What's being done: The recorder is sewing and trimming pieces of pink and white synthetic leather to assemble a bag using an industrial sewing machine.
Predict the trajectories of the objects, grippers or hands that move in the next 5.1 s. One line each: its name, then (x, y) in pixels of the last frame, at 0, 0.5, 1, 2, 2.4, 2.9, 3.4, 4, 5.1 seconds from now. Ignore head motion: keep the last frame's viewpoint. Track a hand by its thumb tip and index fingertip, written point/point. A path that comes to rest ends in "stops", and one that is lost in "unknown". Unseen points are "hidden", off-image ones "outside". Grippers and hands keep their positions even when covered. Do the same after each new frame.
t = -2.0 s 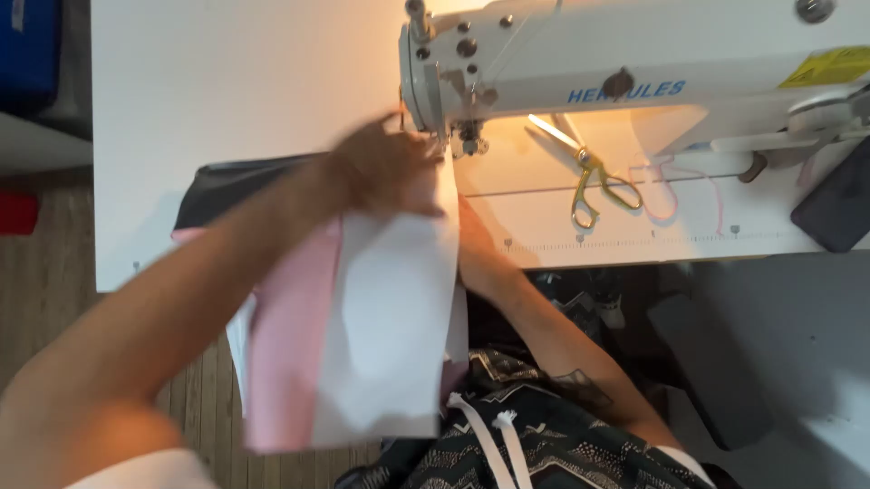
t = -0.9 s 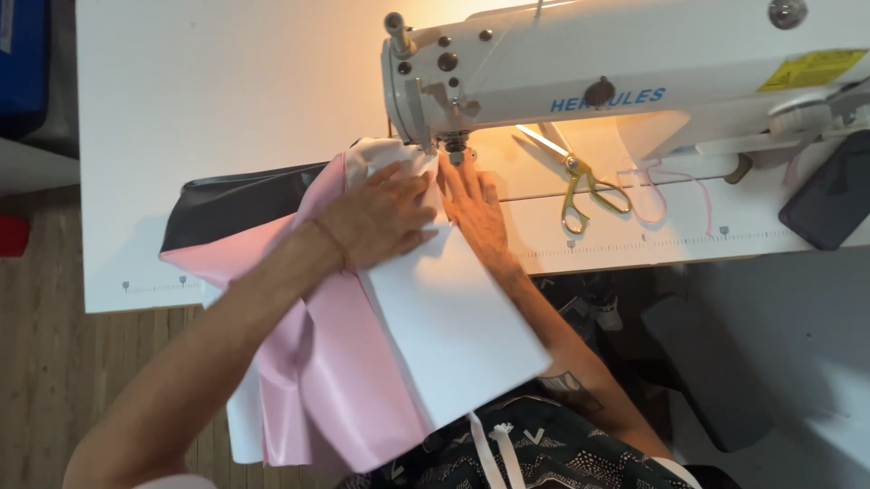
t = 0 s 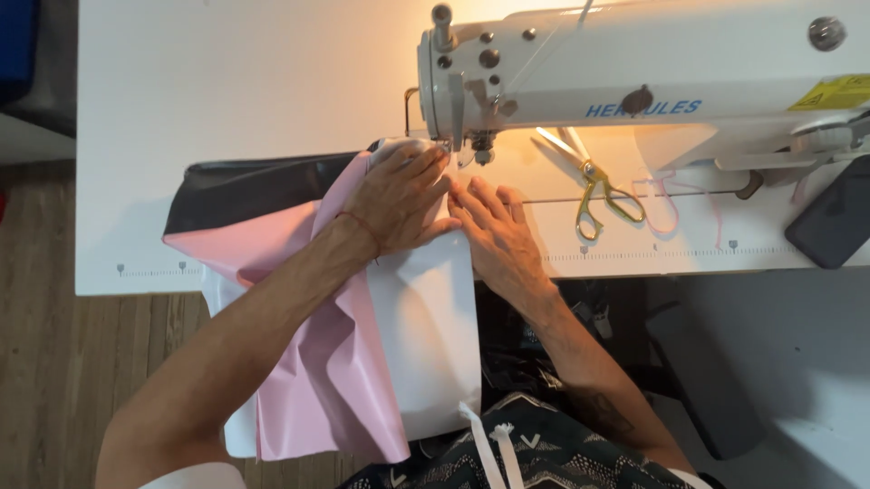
pink, white and black synthetic leather bag: (340, 292) (330, 288) (334, 286) (343, 292) (340, 283) (352, 277) (353, 271) (354, 269) (358, 253)
left hand: (456, 227)/(442, 182) (457, 231)/(441, 176) (462, 229)/(437, 180) (456, 195)/(437, 163) (438, 166)/(438, 141) (447, 177)/(449, 134) (446, 176)/(444, 136) (446, 173)/(442, 134) (456, 189)/(441, 154)
right hand: (467, 231)/(456, 198) (478, 252)/(463, 224) (466, 288)/(452, 295) (468, 295)/(461, 298) (462, 293)/(479, 281) (472, 293)/(487, 258) (470, 291)/(479, 262) (470, 287)/(477, 258) (470, 292)/(473, 294)

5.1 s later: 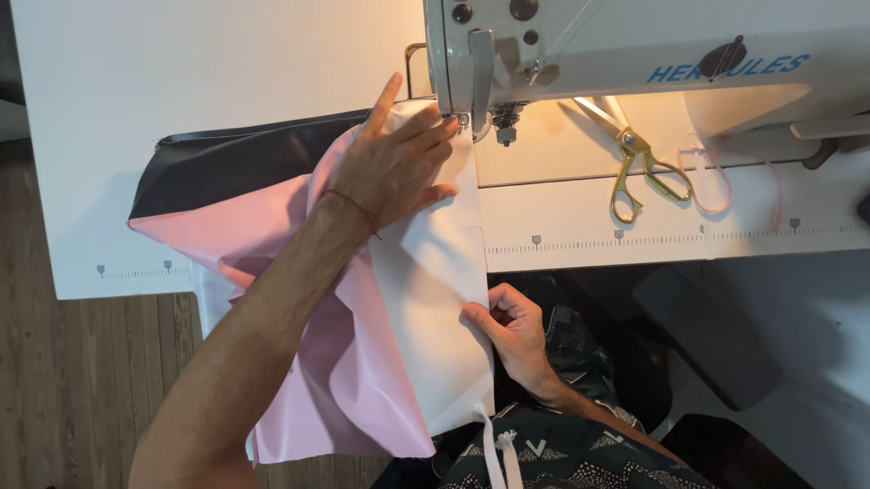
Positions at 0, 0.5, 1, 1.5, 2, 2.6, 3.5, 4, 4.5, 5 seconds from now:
pink, white and black synthetic leather bag: (340, 272) (346, 272) (343, 273) (337, 263) (331, 249) (333, 246) (330, 254) (330, 249) (332, 244) (329, 234)
left hand: (453, 195)/(434, 152) (458, 193)/(433, 144) (459, 193)/(446, 134) (443, 99)/(439, 75) (454, 85)/(442, 75) (458, 84)/(447, 64) (446, 93)/(445, 77) (455, 83)/(447, 72) (462, 74)/(444, 67) (461, 60)/(438, 55)
right hand: (470, 309)/(474, 311) (476, 310)/(478, 310) (478, 307)/(474, 309) (467, 305)/(465, 308) (457, 294)/(459, 299) (455, 293)/(495, 218) (454, 302)/(472, 212) (454, 299)/(476, 215) (461, 300)/(486, 226) (467, 303)/(489, 235)

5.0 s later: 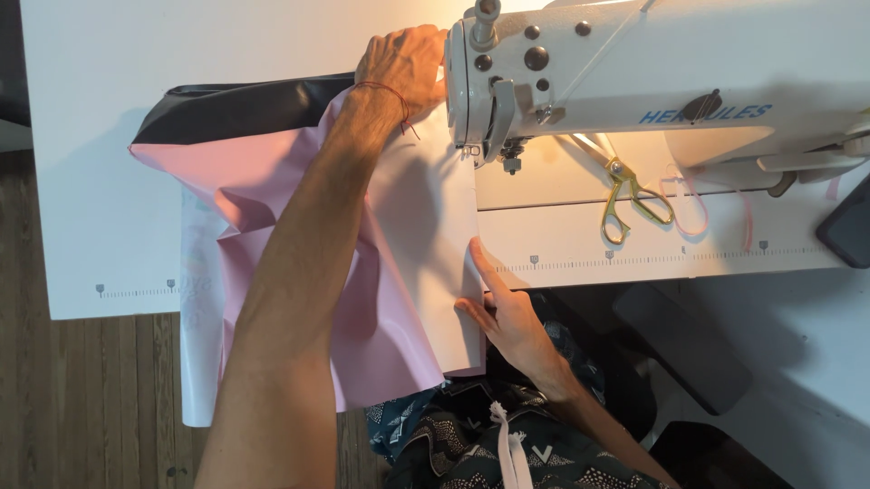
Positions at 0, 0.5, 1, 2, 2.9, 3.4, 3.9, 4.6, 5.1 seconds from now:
pink, white and black synthetic leather bag: (324, 239) (320, 231) (316, 216) (306, 202) (293, 174) (295, 190) (263, 240) (284, 229) (278, 228)
left hand: (455, 73)/(433, 67) (441, 56)/(428, 48) (440, 51)/(433, 43) (415, 179)/(409, 151) (435, 185)/(433, 130) (451, 264)/(451, 189) (394, 327)/(392, 285) (405, 323)/(401, 300) (329, 297)/(327, 272)
right hand: (459, 306)/(480, 241) (468, 312)/(481, 255) (470, 331)/(493, 299) (471, 319)/(470, 326) (472, 304)/(461, 309) (476, 314)/(465, 304) (443, 324)/(429, 311) (441, 310)/(437, 306) (447, 306)/(446, 304)

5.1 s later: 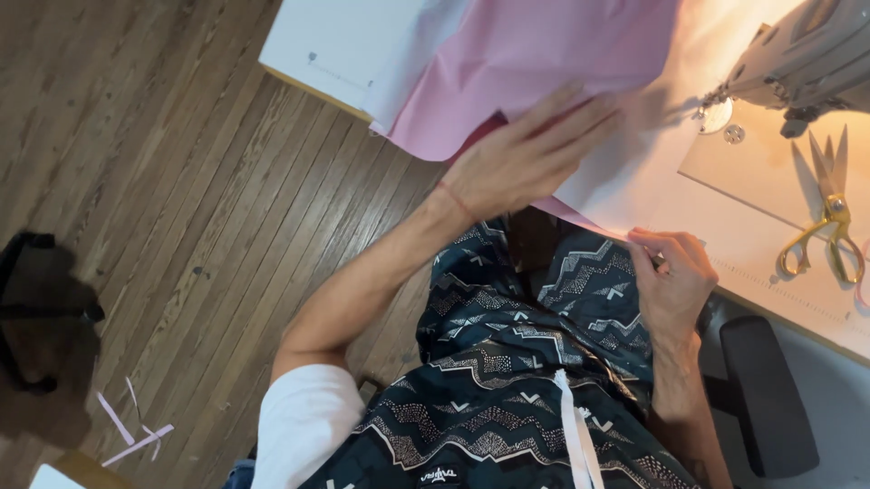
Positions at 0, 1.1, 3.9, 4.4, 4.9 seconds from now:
pink, white and black synthetic leather bag: (544, 75) (574, 49) (575, 38) (577, 27) (555, 41)
left hand: (557, 164)/(578, 139) (609, 229)/(630, 214) unknown
right hand: (630, 241)/(636, 237) (647, 252)/(666, 246) (635, 247)/(643, 236) (634, 256)/(644, 238) (639, 247)/(645, 240)

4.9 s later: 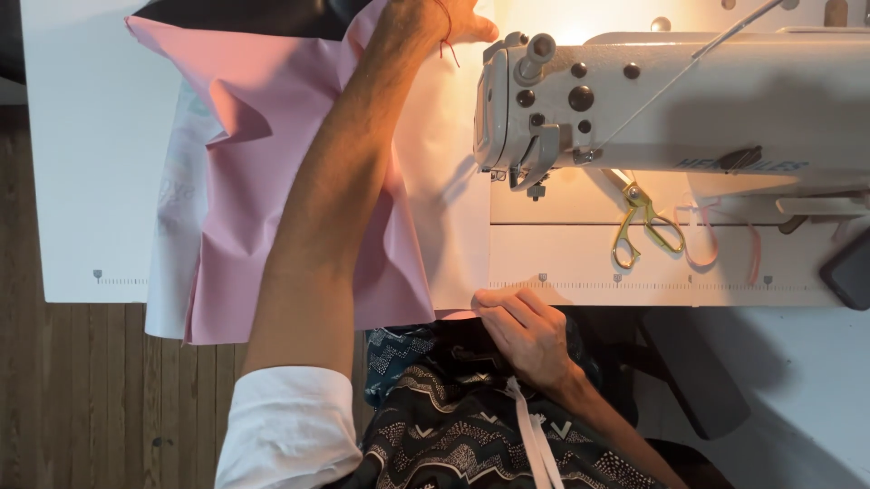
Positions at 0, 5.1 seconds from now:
left hand: (492, 30)/(460, 14) (430, 138)/(428, 126)
right hand: (482, 314)/(482, 307) (487, 288)/(498, 269)

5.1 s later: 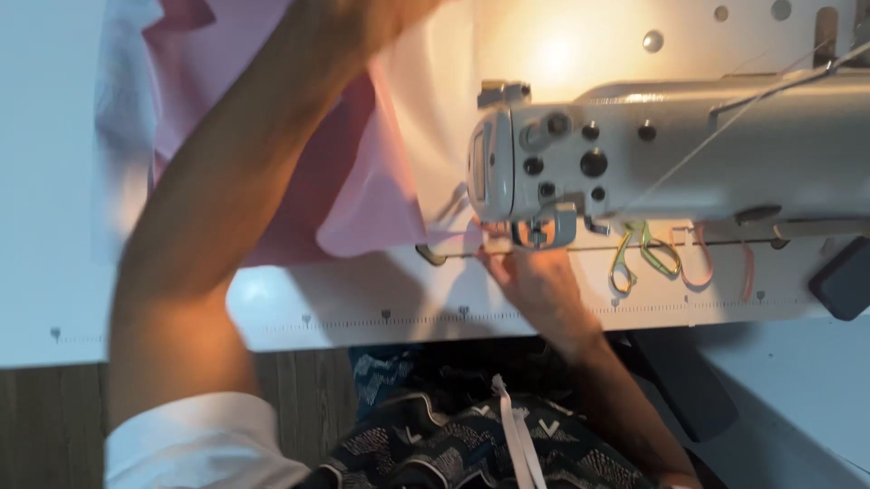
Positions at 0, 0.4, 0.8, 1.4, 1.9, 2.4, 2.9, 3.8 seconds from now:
pink, white and black synthetic leather bag: (299, 115) (284, 145) (280, 137) (277, 135) stops
left hand: (423, 96)/(421, 84) (451, 262)/(463, 238) (444, 236)/(447, 219) (442, 243)/(446, 230) (452, 230)/(451, 215) (448, 226)/(447, 214) (454, 227)/(457, 207) (450, 216)/(463, 201)
right hand: (482, 262)/(494, 244) (481, 285)/(483, 258) (476, 281)/(473, 247) (477, 279)/(474, 245) (478, 271)/(475, 240) (470, 274)/(474, 233) (463, 278)/(479, 228) (749, 278)/(828, 259)

